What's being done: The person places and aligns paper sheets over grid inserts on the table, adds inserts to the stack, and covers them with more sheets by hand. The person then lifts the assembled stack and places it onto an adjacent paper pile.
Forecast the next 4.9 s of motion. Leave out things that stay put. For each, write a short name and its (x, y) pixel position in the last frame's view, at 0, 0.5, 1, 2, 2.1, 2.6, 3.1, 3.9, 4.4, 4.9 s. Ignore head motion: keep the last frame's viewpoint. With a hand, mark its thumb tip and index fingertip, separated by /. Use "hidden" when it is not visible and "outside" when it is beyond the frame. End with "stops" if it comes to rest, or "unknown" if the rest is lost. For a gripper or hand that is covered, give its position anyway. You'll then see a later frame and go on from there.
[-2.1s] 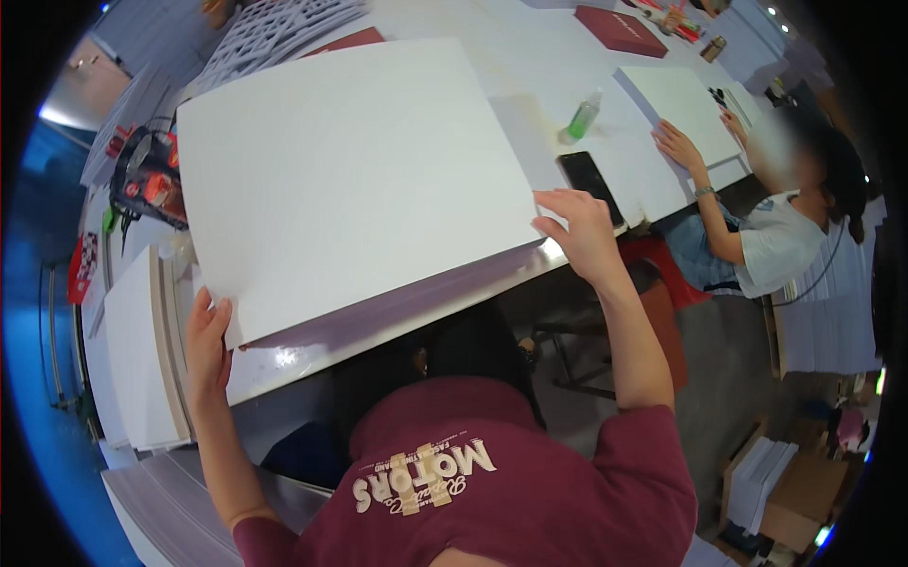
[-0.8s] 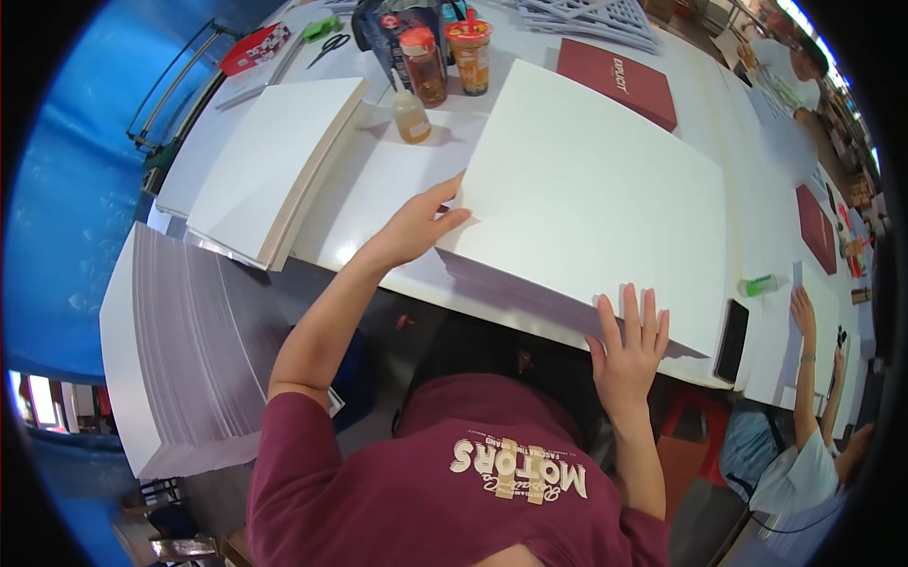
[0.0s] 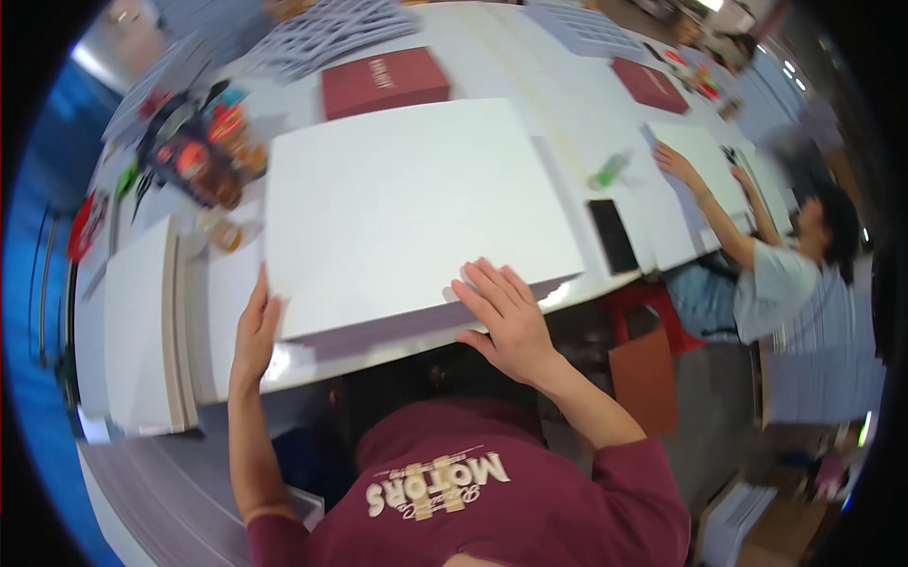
stack of white sheets and inserts: (407, 213) (417, 214) (406, 212) (407, 213) (388, 218) (394, 206) (401, 200) (407, 206) stops
left hand: (277, 299)/(267, 265) (282, 295)/(272, 264) (283, 298)/(269, 259) (276, 301)/(264, 264) (273, 300)/(262, 265) (244, 302)/(262, 275) (272, 314)/(272, 292) (278, 329)/(271, 311) (275, 328)/(267, 303) (251, 318)/(251, 296)
right hand: (469, 328)/(465, 281) (564, 254)/(574, 227) (505, 138)/(518, 132) (312, 165)/(316, 131) unknown

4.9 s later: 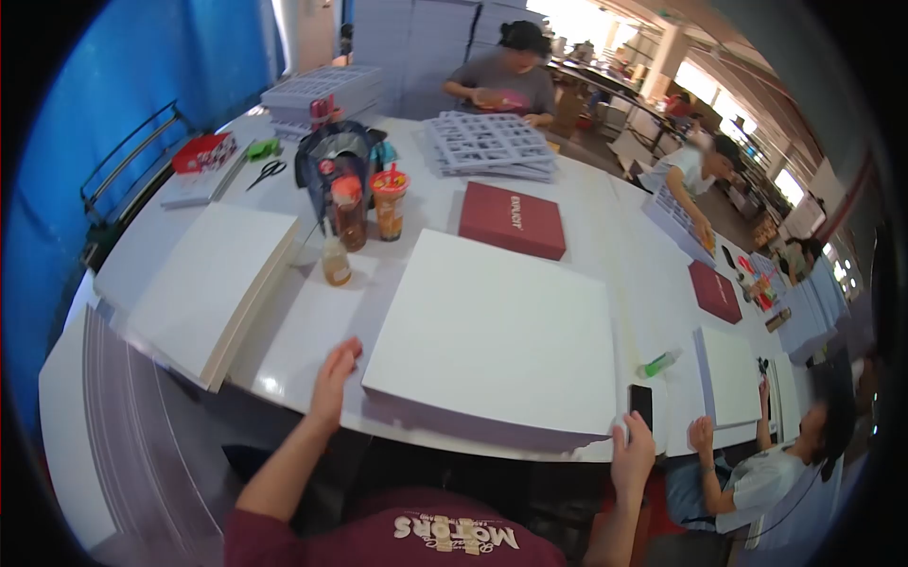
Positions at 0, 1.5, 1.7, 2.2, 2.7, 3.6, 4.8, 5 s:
stack of white sheets and inserts: (497, 333) (497, 333) (497, 333) (498, 336) (488, 367) (521, 308) (509, 334) (503, 336)
left hand: (346, 355)/(351, 337) (232, 340)/(218, 334) (216, 341)/(196, 327) (361, 304)/(386, 323) (384, 297)/(416, 318) (371, 286)/(395, 282) (349, 322)/(362, 311) (351, 319)/(363, 306)
right hand: (615, 430)/(627, 418) (636, 413)/(641, 401) (645, 404)/(626, 392) (628, 366)/(591, 371) (620, 360)/(581, 365) (637, 366)/(623, 352) (633, 379)/(623, 365) (627, 378)/(618, 365)

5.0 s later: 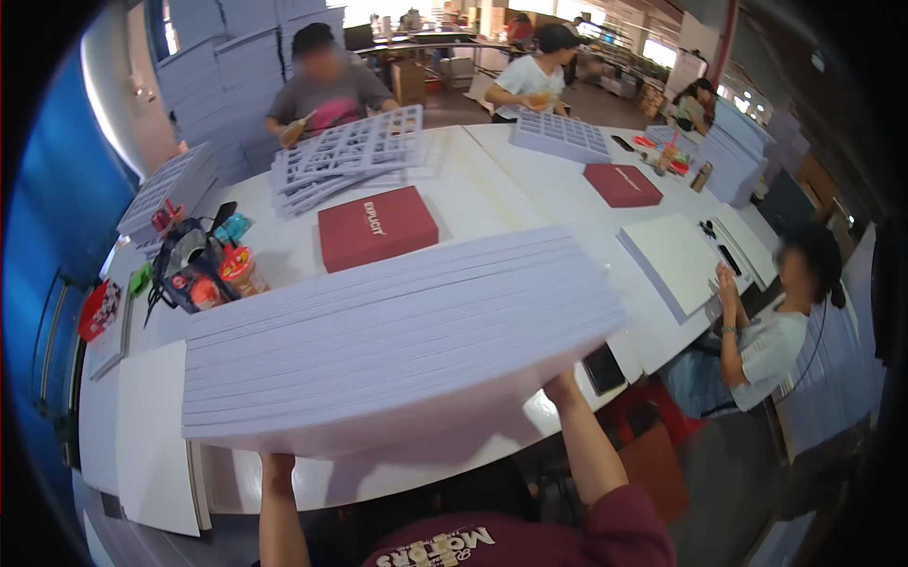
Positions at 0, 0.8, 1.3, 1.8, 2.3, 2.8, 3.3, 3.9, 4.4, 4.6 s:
stack of white sheets and inserts: (404, 357) (409, 361) (412, 358) (403, 345) (400, 348) (398, 331) (440, 411) (427, 410) (153, 450) hidden
left hand: (260, 418)/(268, 397) (257, 421)/(266, 393) (258, 421)/(267, 394) (261, 416)/(276, 401) (263, 421)/(284, 403) (265, 410)/(278, 389) (281, 406)/(330, 414) (300, 445)/(318, 434) unknown
right hand: (552, 337)/(539, 325) (619, 249)/(567, 226) (674, 299)/(618, 231) (562, 358)/(530, 316) (539, 361)/(533, 341) (560, 327)/(548, 310) (561, 353)/(541, 367) (577, 367)/(551, 372) (221, 325)/(176, 375) unknown

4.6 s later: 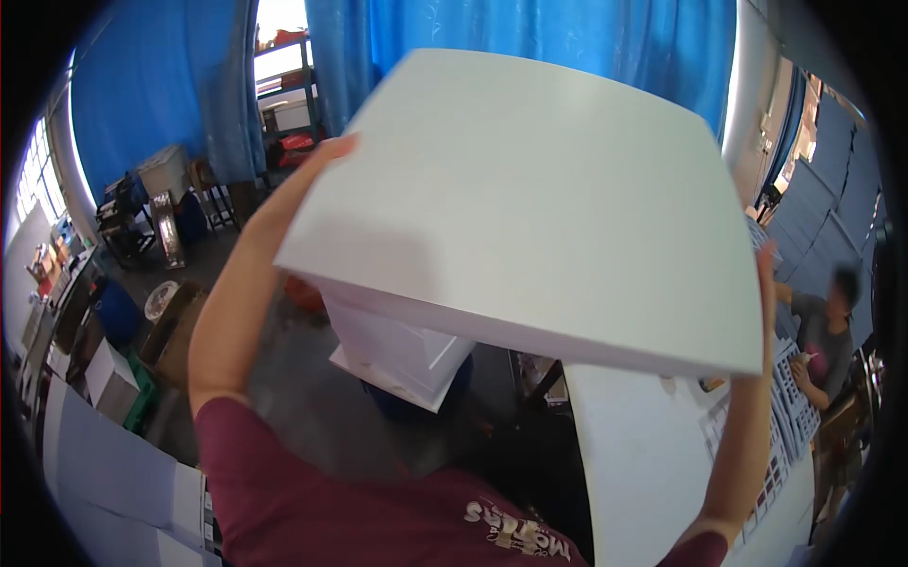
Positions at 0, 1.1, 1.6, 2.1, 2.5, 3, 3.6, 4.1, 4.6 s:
stack of white sheets and inserts: (525, 206) (395, 180) (441, 165) (401, 189) stops
left hand: (354, 141)/(384, 152) (287, 171)/(307, 192) (371, 141)/(364, 183) (293, 167)/(286, 193) (284, 189)/(300, 188) (293, 196)/(308, 187) (289, 222)/(304, 220) (321, 314)/(330, 325) (328, 329)/(340, 331)
right hand: (766, 246)/(714, 227) (530, 176)/(525, 174) (530, 191)/(528, 175) (523, 180)/(532, 178) (513, 184)/(535, 173) (516, 184)/(529, 176) (517, 217)/(516, 225) (466, 353)/(462, 374) (463, 360)/(446, 373)

